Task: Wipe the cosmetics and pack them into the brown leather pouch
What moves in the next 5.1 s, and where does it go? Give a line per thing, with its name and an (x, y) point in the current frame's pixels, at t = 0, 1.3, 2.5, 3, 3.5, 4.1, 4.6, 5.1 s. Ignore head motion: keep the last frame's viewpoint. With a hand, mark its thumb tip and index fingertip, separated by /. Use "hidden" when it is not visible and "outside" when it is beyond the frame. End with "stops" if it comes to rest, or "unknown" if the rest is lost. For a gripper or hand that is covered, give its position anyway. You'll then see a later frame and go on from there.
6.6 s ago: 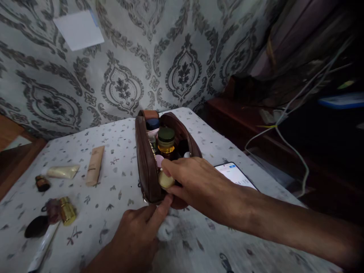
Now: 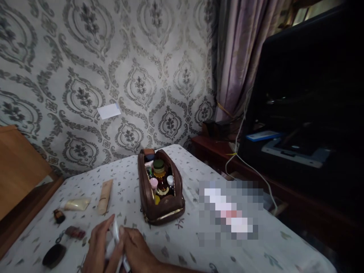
white wiping cloth: (113, 241) (111, 244) (109, 225) (118, 233) (118, 231) (109, 231) (114, 232) outside
white tube with black cap: (121, 246) (123, 266) (120, 263) (125, 259) (123, 259) (121, 258) (121, 254) (118, 239)
left hand: (117, 235)/(115, 219) (113, 217)/(113, 231) (111, 221)/(112, 220) (120, 231)/(123, 229) (121, 230)/(124, 220) (111, 229)/(115, 220) (117, 233)/(123, 223) (120, 269)/(129, 261)
right hand: (117, 224)/(111, 250) (112, 242)/(121, 247) (114, 236)/(114, 253) (119, 228)/(124, 238) (118, 233)/(120, 231) (116, 236)/(117, 230) (120, 231)/(122, 225) (123, 228)/(126, 222)

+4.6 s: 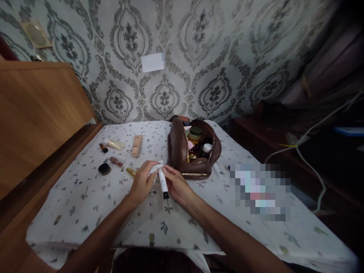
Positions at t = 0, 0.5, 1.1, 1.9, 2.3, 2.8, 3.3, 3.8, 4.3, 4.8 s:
white wiping cloth: (155, 168) (156, 192) (148, 174) (134, 194) (131, 189) (150, 182) (142, 176) (160, 157) (190, 155) (190, 156)
white tube with black cap: (163, 183) (162, 173) (160, 189) (154, 176) (144, 179) (157, 168) (156, 187) (194, 144) (207, 101) (188, 118)
left hand: (157, 170)/(161, 165) (160, 190)/(167, 189) (152, 173)/(156, 169) (142, 184)/(142, 180) (135, 174)/(131, 170) (154, 182)/(155, 176) (143, 169)/(142, 162) (164, 144)/(166, 148) (191, 152)/(193, 144) (188, 153)/(194, 143)
right hand: (161, 169)/(160, 167) (162, 168)/(162, 166) (157, 174)/(156, 166) (160, 171)/(160, 164) (150, 183)/(150, 178) (155, 177)/(157, 177) (154, 179)/(154, 187) (215, 137)/(211, 134) (213, 97)/(214, 95) (188, 117)/(186, 119)

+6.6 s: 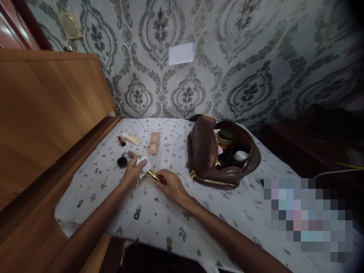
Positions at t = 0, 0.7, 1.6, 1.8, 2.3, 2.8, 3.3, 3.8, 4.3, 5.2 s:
white wiping cloth: (143, 164) (164, 169) (161, 167) (167, 173) (166, 177) (165, 181) (158, 175) (154, 177) (156, 192) (223, 185)
gold cosmetic bottle: (154, 177) hidden (164, 176) (168, 174) (173, 172) (173, 174) (167, 172) (161, 172) (166, 175) (254, 150)
left hand: (148, 160)/(148, 163) (168, 171)/(163, 173) (159, 164)/(164, 164) (164, 171)/(171, 168) (164, 174)/(170, 173) (164, 174)/(171, 172) (167, 175)/(164, 176) (153, 159)/(160, 168) (162, 162)/(162, 184) (231, 187)/(232, 175)
right hand: (157, 184)/(156, 181) (161, 184)/(164, 182) (162, 177)/(164, 177) (167, 173)/(168, 170) (179, 164)/(177, 169) (177, 165)/(175, 171) (174, 168)/(173, 171) (164, 176)/(166, 176) (172, 186)/(164, 180) (265, 151)/(258, 142)

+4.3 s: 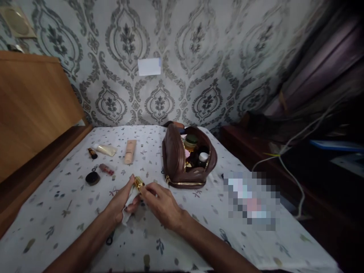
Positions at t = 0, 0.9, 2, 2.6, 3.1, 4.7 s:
white wiping cloth: (130, 205) (190, 186) (190, 193) (169, 200) (109, 176) (122, 175)
gold cosmetic bottle: (139, 185) (206, 156) (197, 164) (195, 164) stops
small amber bottle with gold cap: (93, 153) (93, 153) (93, 153) (93, 153) (93, 153) (132, 173)
left hand: (135, 172)/(136, 195) (196, 186)/(197, 175) (192, 195)/(194, 177) (170, 200)/(175, 189) (110, 174)/(112, 176) (131, 175)/(127, 163)
right hand: (145, 195)/(137, 191) (214, 151)/(210, 144) (200, 164)/(196, 166) (204, 162)/(196, 164) (175, 194)/(183, 205) (141, 189)/(136, 178)

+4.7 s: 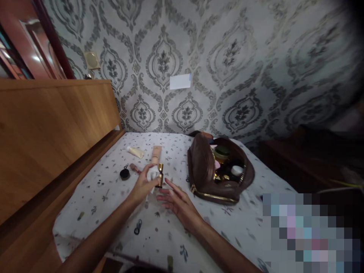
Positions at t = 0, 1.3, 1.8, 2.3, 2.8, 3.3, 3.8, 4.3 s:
white wiping cloth: (152, 176) (164, 187) (165, 192) (165, 199) (157, 206) (159, 220) (215, 205) (221, 217)
small amber bottle with gold cap: (160, 176) (169, 188) (170, 189) (172, 194) (168, 197) (174, 202) (240, 188) (231, 171)
left hand: (160, 177)/(156, 166) (169, 184)/(172, 188) (170, 191)/(172, 190) (170, 200)/(165, 193) (169, 190)/(167, 209) (170, 203)/(175, 211) (238, 214)/(230, 204) (207, 213)/(227, 194)
right hand: (170, 191)/(164, 181) (164, 198)/(166, 193) (169, 195)/(167, 193) (176, 187)/(176, 193) (176, 190)/(171, 189) (183, 196)/(178, 195) (254, 199)/(252, 189) (237, 167)/(229, 163)

